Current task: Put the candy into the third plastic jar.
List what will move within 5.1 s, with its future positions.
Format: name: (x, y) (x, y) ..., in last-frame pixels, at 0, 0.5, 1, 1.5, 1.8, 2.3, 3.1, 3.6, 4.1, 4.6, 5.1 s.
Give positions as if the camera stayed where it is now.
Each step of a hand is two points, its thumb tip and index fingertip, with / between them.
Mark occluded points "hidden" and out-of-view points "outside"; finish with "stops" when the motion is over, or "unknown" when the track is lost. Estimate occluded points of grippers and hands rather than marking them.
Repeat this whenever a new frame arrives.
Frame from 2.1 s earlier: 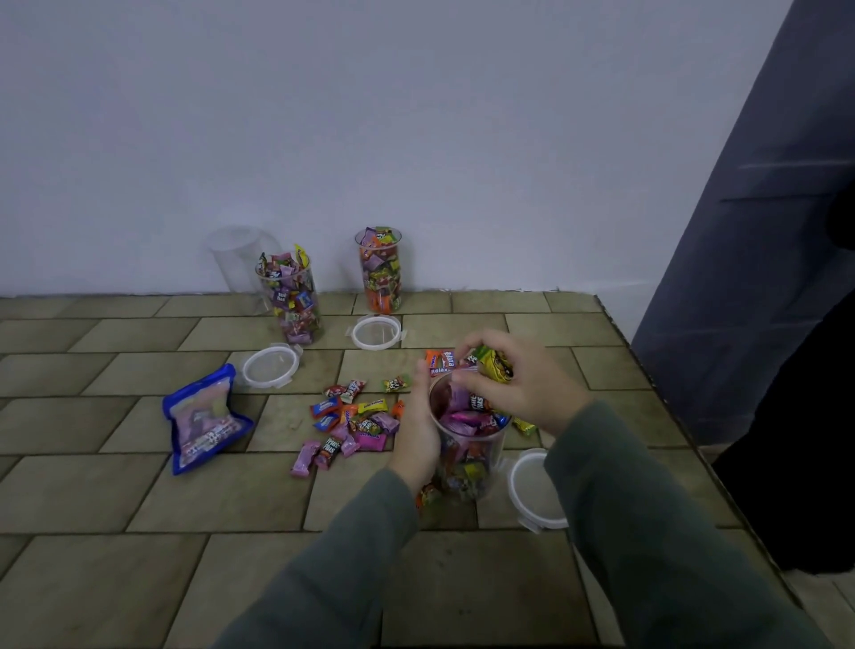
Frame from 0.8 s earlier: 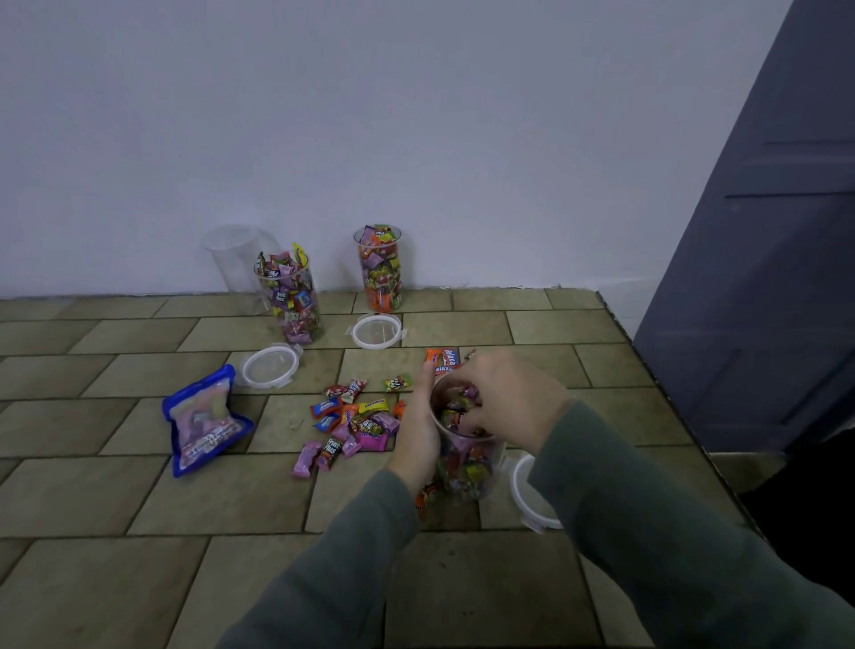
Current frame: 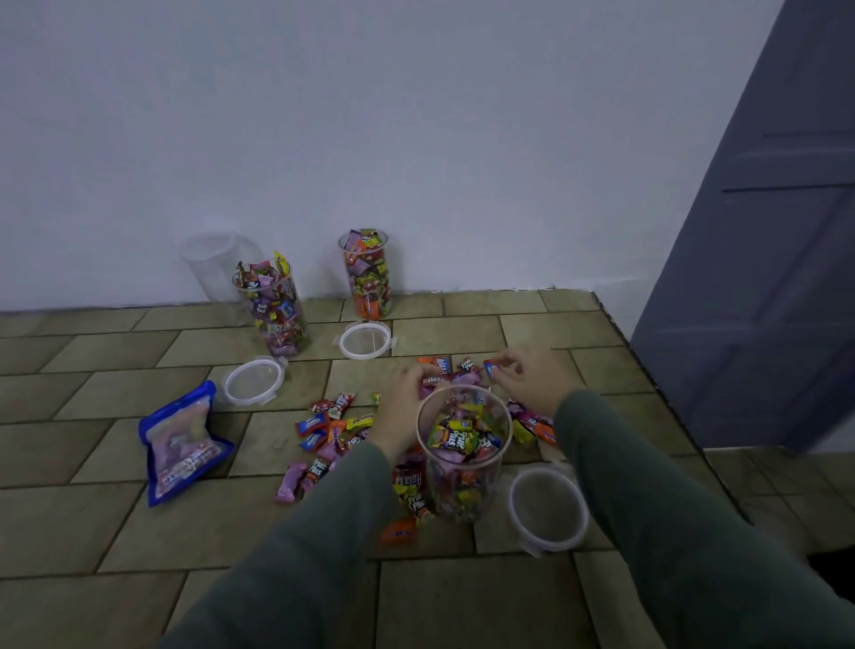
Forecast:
handful of wrapped candies: (434, 371) (428, 371) (433, 369) (433, 357) (420, 342) (416, 339) (424, 378) (451, 420) (451, 420) hidden hidden
handful of wrapped candies: (474, 373) (462, 375) (458, 374) (467, 345) (477, 320) (503, 309) (514, 319) (515, 321) (487, 332) (487, 377) (478, 375)
left hand: (461, 382)/(449, 377) (460, 391)/(437, 361) (439, 392)/(433, 367) (433, 352)/(430, 350) (415, 326)/(420, 323) (416, 325)/(423, 310) (449, 375)/(460, 373) (433, 366)/(446, 331) (409, 365)/(469, 387) (416, 367)/(468, 386) (418, 369)/(465, 388)
right hand: (489, 371)/(491, 364) (452, 385)/(446, 358) (449, 369)/(459, 366) (460, 340)/(471, 349) (466, 310)/(474, 326) (503, 286)/(484, 309) (518, 303)/(495, 320) (517, 301)/(495, 316) (480, 313)/(466, 339) (455, 385)/(459, 385) (465, 368)/(450, 372)

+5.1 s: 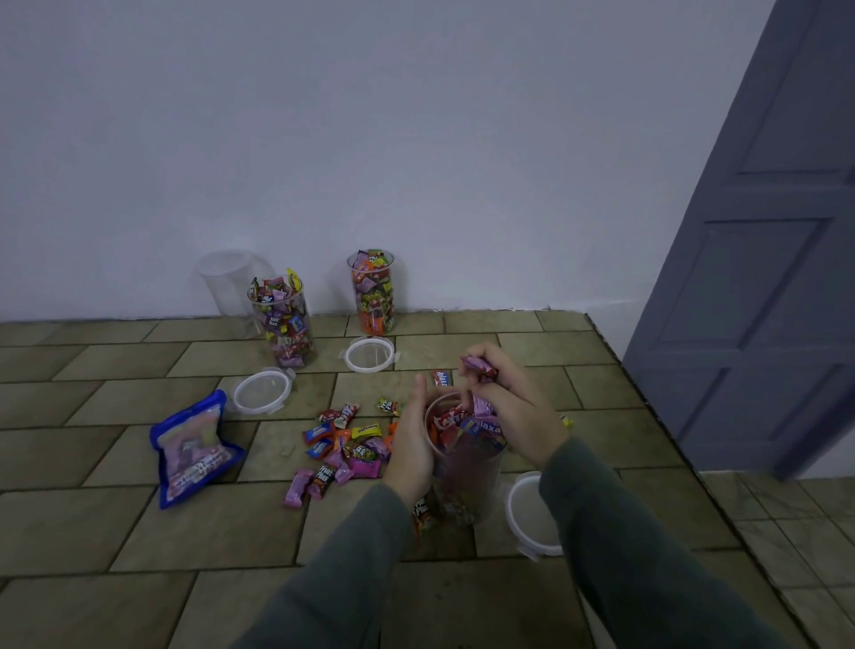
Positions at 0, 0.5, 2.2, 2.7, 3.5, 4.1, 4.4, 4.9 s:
handful of wrapped candies: (480, 384) (468, 430) (468, 430) (468, 430) (468, 430) hidden hidden hidden
handful of wrapped candies: hidden hidden hidden hidden (418, 354) (435, 389) (456, 429) (456, 429)
handful of wrapped candies: hidden hidden (520, 421) (506, 409) (506, 351) (508, 343) (506, 343) (487, 400)
right hand: (469, 376)/(456, 378) (462, 381)/(450, 400) (512, 436)/(515, 403) (514, 424)/(503, 397) (509, 353)/(506, 322) (510, 345)/(529, 314) (505, 346)/(522, 317) (482, 389)/(455, 373)

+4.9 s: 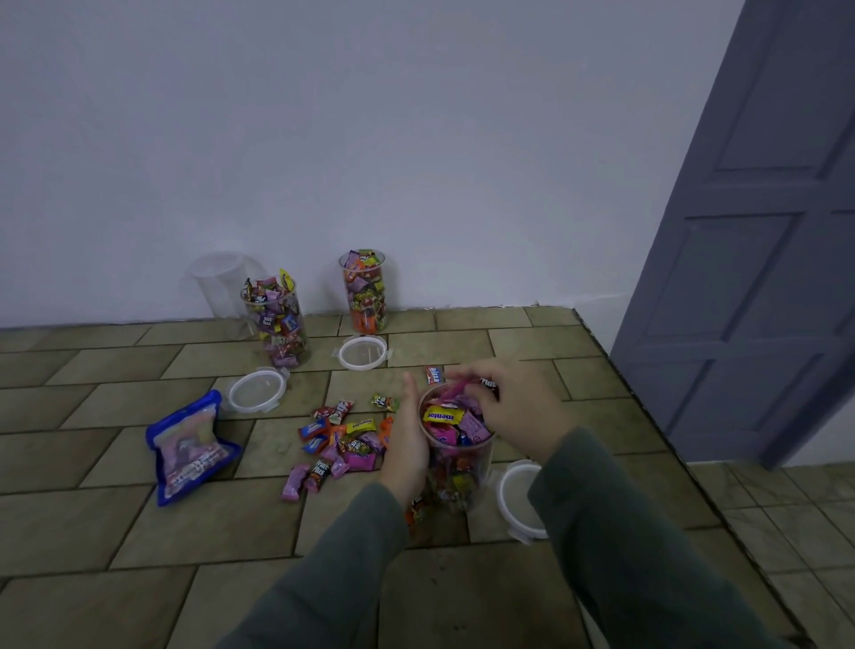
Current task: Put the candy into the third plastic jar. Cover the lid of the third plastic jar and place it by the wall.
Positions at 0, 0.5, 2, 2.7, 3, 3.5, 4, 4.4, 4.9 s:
clear plastic jar: (457, 447) (456, 449) (428, 417) (202, 328) (190, 327) (182, 318) (204, 323) (215, 329) (218, 334)
white-rimmed round lid: (526, 499) (526, 499) (516, 455) (299, 387) (244, 378) (212, 366) (238, 394) (251, 394) (255, 396)
white-rimmed round lid: (256, 391) (256, 391) (256, 391) (256, 391) (256, 391) (256, 391) (312, 391) stops
handful of wrapped candies: (477, 389) (465, 415) hidden hidden hidden hidden hidden hidden hidden
left hand: (412, 374)/(469, 398) (413, 374)/(460, 393) (464, 430)/(418, 382) (233, 329)/(183, 306) (219, 328)/(172, 308) (209, 319)/(164, 298) (225, 319)/(190, 304) (226, 328)/(204, 307) (197, 297)/(184, 288)
right hand: (471, 379)/(445, 364) (452, 403)/(433, 382) (526, 424)/(517, 422) (328, 368)/(328, 373) (274, 360)/(272, 367) (227, 356)/(233, 361) (269, 372)/(270, 374) (274, 366)/(275, 370) (210, 249)/(219, 248)

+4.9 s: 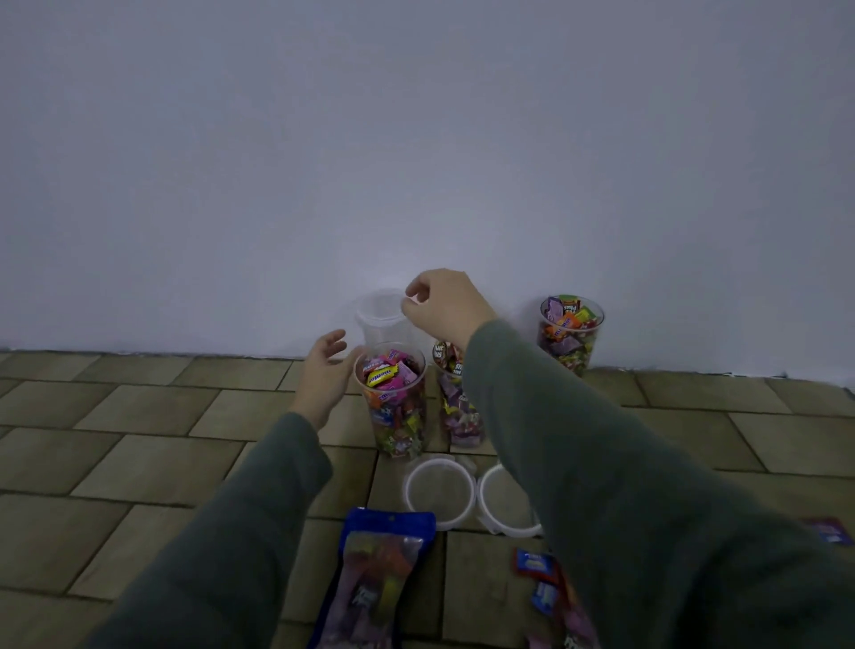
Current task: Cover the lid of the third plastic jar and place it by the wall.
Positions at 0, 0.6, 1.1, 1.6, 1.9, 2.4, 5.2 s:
clear plastic jar: (385, 325) (383, 305) (496, 271) (779, 468) outside outside outside
white-rimmed round lid: (383, 306) (381, 278) (523, 211) (822, 398) outside outside outside
left hand: (365, 350)/(345, 333) (380, 316)/(358, 287) (510, 279)/(471, 216) outside/(786, 401) outside outside outside
right hand: (404, 300)/(407, 295) (406, 283)/(417, 270) (562, 216)/(557, 236) (833, 356)/(823, 380) outside outside outside

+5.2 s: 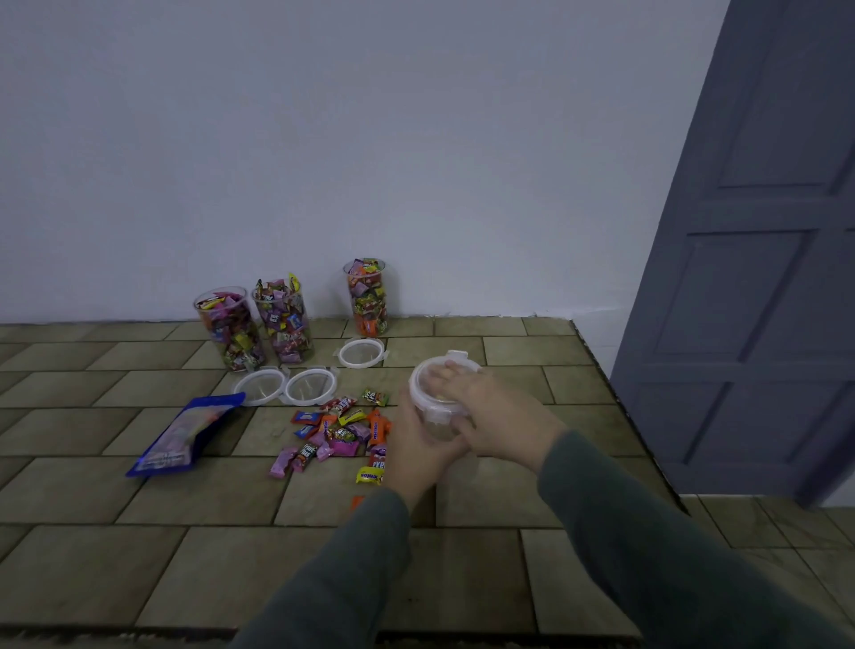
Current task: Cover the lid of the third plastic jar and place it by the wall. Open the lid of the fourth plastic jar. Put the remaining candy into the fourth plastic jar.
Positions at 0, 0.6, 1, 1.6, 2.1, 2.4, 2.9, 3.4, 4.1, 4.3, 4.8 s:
white-rimmed round lid: (445, 383) (531, 415) (537, 478) (521, 475) stops
handful of wrapped candies: hidden hidden hidden (437, 391) (443, 398) (448, 398) hidden hidden (435, 355) (439, 362) (453, 474)
handful of wrapped candies: hidden hidden hidden (500, 411) (489, 392) (470, 396) (479, 388) (488, 379) (481, 352) stops
left hand: (478, 427)/(441, 378) (476, 439)/(428, 381) (482, 455)/(435, 391) (441, 419)/(432, 385) (470, 412)/(448, 371) (457, 396)/(451, 376) (456, 401)/(452, 388) (435, 393)/(437, 392) (435, 337)/(436, 331) (449, 346)/(445, 339) (451, 351)/(443, 352)
right hand: (451, 416)/(420, 370) (539, 374)/(533, 401) (540, 438)/(544, 452) (506, 444)/(508, 402) (471, 409)/(466, 382) (468, 392)/(468, 385) (467, 383)/(475, 389) (472, 375)/(477, 387) (496, 304)/(482, 322) (499, 307)/(482, 323) (505, 310)/(490, 323)

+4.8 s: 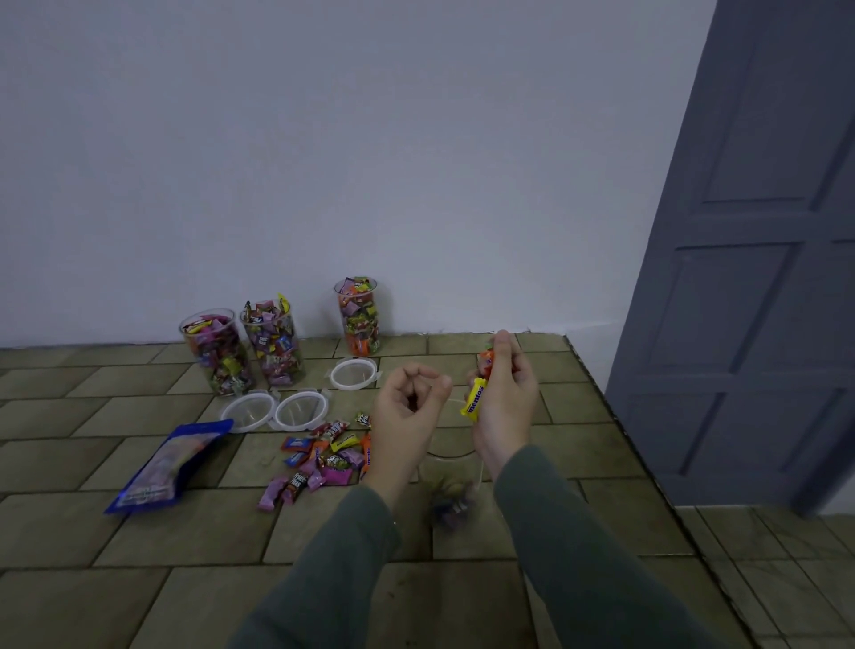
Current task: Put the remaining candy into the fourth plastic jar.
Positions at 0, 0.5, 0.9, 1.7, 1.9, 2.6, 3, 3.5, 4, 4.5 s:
handful of wrapped candies: (480, 383) (470, 383) (453, 373) (442, 492) hidden hidden hidden hidden hidden hidden
handful of wrapped candies: hidden hidden hidden (293, 468) (293, 468) (295, 457) (291, 466) (302, 462) (276, 409) (390, 359)
handful of wrapped candies: hidden hidden hidden (337, 444) (337, 444) (330, 440) (329, 442) (331, 445) (332, 388) (479, 363)
left hand: (446, 377)/(437, 378) (397, 386)/(457, 405) (400, 387)/(451, 404) (404, 386)/(454, 403) (414, 392)/(456, 400) (321, 459)/(306, 429) (319, 467)/(313, 444) (315, 456)/(311, 454) (298, 394)/(308, 402) (422, 340)/(425, 348)
right hand: (500, 334)/(485, 347) (484, 330)/(470, 344) (435, 345)/(433, 351) (437, 388)/(433, 385) (410, 383)/(407, 380) (334, 446)/(338, 426) (318, 451)/(330, 427) (327, 437)/(342, 433) (324, 372)/(332, 398) (499, 318)/(478, 342)

